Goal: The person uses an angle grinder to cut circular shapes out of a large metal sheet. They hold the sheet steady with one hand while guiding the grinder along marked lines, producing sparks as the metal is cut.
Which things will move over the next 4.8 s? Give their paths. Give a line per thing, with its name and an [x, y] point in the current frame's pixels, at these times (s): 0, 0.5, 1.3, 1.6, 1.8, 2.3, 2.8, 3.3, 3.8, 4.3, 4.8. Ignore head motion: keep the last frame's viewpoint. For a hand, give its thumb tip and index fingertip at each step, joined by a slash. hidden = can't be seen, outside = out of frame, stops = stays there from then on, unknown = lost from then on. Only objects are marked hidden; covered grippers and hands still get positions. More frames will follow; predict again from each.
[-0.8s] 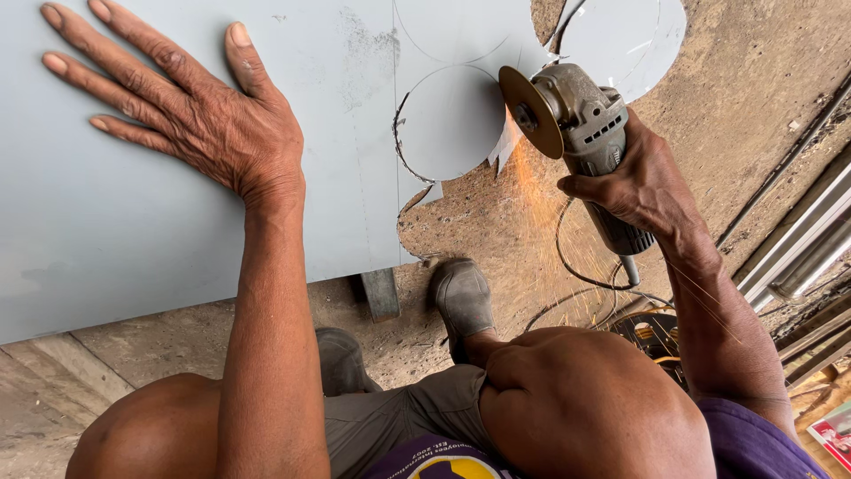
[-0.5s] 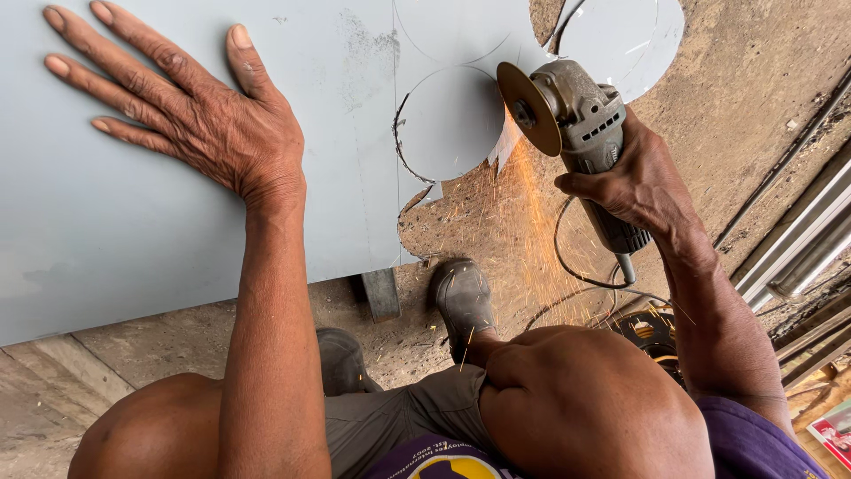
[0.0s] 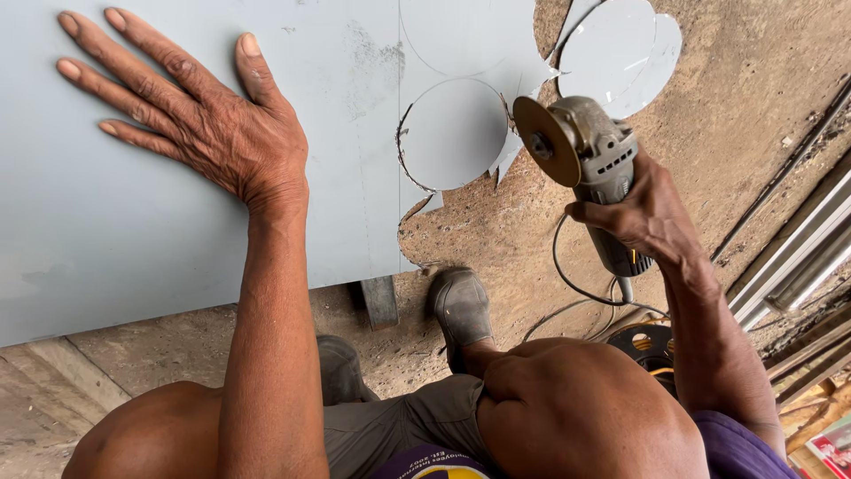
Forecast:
grey angle grinder: [598, 170] [592, 139] [589, 131] [589, 134] [590, 136] [593, 135] [594, 135] [732, 170] [737, 109] [633, 96] [620, 93]
left hand: [242, 46]/[127, 27] [240, 49]/[123, 30] [238, 48]/[127, 31] [239, 48]/[125, 31] [240, 47]/[126, 31] [241, 49]/[129, 28] [241, 47]/[128, 28] outside outside [246, 24]/[155, 17] [256, 35]/[167, 28]
right hand: [570, 213]/[599, 147] [569, 190]/[599, 120] [568, 181]/[595, 105] [565, 183]/[591, 109] [568, 184]/[593, 114] [572, 184]/[597, 110] [570, 186]/[595, 112] [684, 214]/[720, 145] [687, 163]/[739, 67] [604, 148]/[624, 77] [598, 149]/[615, 69]

